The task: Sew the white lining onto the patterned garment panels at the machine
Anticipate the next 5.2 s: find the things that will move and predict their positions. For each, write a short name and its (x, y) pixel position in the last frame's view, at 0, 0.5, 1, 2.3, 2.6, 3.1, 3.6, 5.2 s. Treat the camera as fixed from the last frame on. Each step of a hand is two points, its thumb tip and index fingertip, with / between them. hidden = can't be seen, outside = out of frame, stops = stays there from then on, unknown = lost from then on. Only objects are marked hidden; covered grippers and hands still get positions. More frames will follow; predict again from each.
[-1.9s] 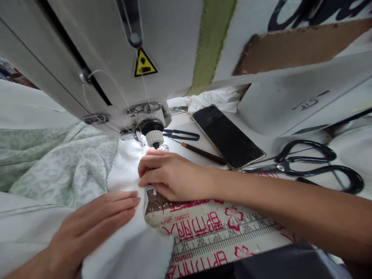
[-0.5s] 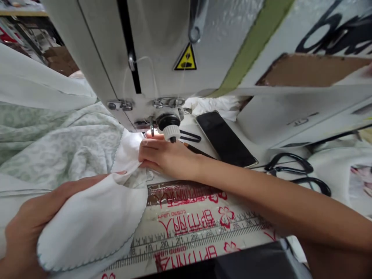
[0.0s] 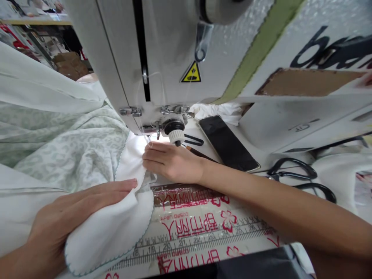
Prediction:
white fabric lining with stitched edge: (119, 213) (124, 212) (113, 183) (146, 197) (160, 196) (158, 195) (129, 171) (121, 199)
pale green leopard-print garment: (73, 151) (73, 151) (73, 151) (73, 151) (73, 151) (73, 151) (73, 151) (51, 155)
right hand: (146, 164)/(147, 165) (148, 165)/(147, 165) (158, 169)/(148, 167) (169, 182)/(166, 192) (161, 164)/(151, 163) (161, 167)/(152, 167) (162, 159)/(152, 156) (154, 188)/(161, 187)

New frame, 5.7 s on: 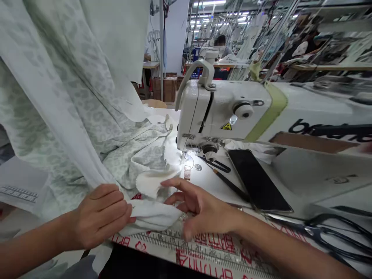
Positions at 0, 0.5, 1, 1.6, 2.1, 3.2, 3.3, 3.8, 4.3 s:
white fabric lining with stitched edge: (160, 174) (166, 149) (168, 191) (174, 190) (174, 160) (181, 190) (181, 189) (182, 179) (184, 182)
pale green leopard-print garment: (110, 159) (86, 169) (93, 163) (104, 172) (126, 183) (124, 168) (123, 166) (135, 164) (137, 165)
left hand: (134, 217)/(132, 221) outside (116, 271)/(113, 235) (159, 208)/(151, 217) (161, 169)/(160, 158) (166, 205)/(179, 198) (168, 202)/(180, 195) (173, 208)/(187, 204) (173, 205)/(186, 201)

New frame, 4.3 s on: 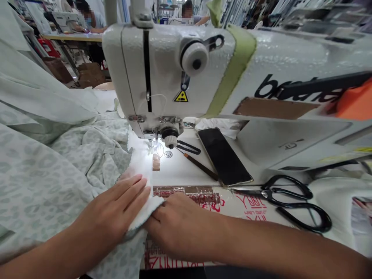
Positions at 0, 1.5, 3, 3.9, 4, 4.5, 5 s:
white fabric lining with stitched edge: (141, 174) (135, 163) (130, 179) (126, 174) (126, 169) (126, 165) (130, 164)
pale green leopard-print garment: (70, 167) (77, 154) (49, 172) (54, 172) (54, 167) (71, 162) (71, 162)
left hand: (134, 203)/(150, 194) (139, 194)/(155, 187) (124, 196)/(119, 201) (130, 210)/(139, 203) (129, 210)/(141, 198) (132, 202)/(144, 195) (138, 200)/(148, 195)
right hand: (153, 223)/(156, 230) (159, 164)/(151, 160) (150, 187)/(154, 189) (142, 191)/(146, 192) (147, 191)/(147, 192) (149, 190)/(150, 191) (149, 188)/(151, 191)

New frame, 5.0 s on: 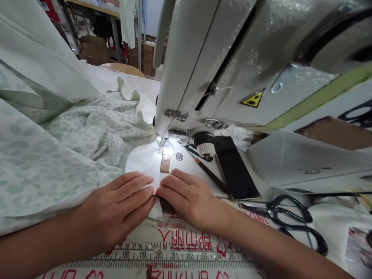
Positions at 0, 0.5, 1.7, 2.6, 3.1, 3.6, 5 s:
white fabric lining with stitched edge: (145, 164) (145, 166) (147, 167) (147, 154) (147, 136) (147, 135) (149, 125)
pale green leopard-print garment: (73, 151) (73, 151) (73, 151) (79, 140) (85, 129) (82, 126) (91, 113)
left hand: (147, 207)/(157, 200) (147, 209)/(158, 206) (142, 212)/(158, 200) (148, 193)/(161, 187) (149, 169)/(160, 161) (149, 167)/(161, 161) (151, 155)/(162, 154)
right hand: (161, 195)/(159, 196) (165, 204)/(164, 200) (172, 198)/(160, 191) (172, 185)/(159, 177) (172, 167)/(160, 158) (173, 168)/(162, 157) (174, 161)/(165, 158)

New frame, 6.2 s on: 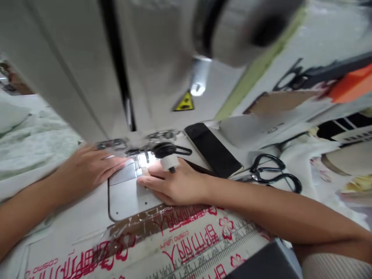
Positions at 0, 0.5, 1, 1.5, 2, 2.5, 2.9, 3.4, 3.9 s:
pale green leopard-print garment: (32, 143) outside hidden hidden hidden hidden hidden hidden hidden
left hand: (121, 167)/(128, 162) (108, 167)/(112, 171) unknown
right hand: (152, 186)/(145, 182) (150, 196)/(134, 191) unknown

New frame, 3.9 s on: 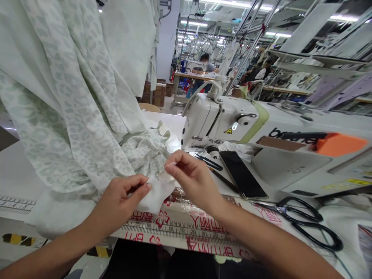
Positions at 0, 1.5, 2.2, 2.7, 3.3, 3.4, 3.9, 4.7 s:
white fabric lining with stitched edge: (157, 191) (170, 191) (175, 157) (175, 147) (176, 147) (176, 147) (175, 148) (177, 145)
pale green leopard-print garment: (102, 147) (122, 157) (145, 145) (149, 139) (150, 138) (150, 139) (152, 136) (150, 135)
left hand: (153, 185)/(150, 198) (177, 215)/(180, 219) (179, 176)/(185, 173) (180, 165)/(186, 162) (181, 164)/(186, 163) (182, 165)/(187, 164) (184, 166)/(188, 164) (182, 160)/(186, 161)
right hand: (165, 168)/(168, 171) (177, 192)/(179, 194) (191, 177)/(189, 179) (191, 171)/(186, 170) (191, 172)/(186, 168) (191, 172)/(186, 167) (194, 172)/(188, 168) (191, 170)/(187, 166)

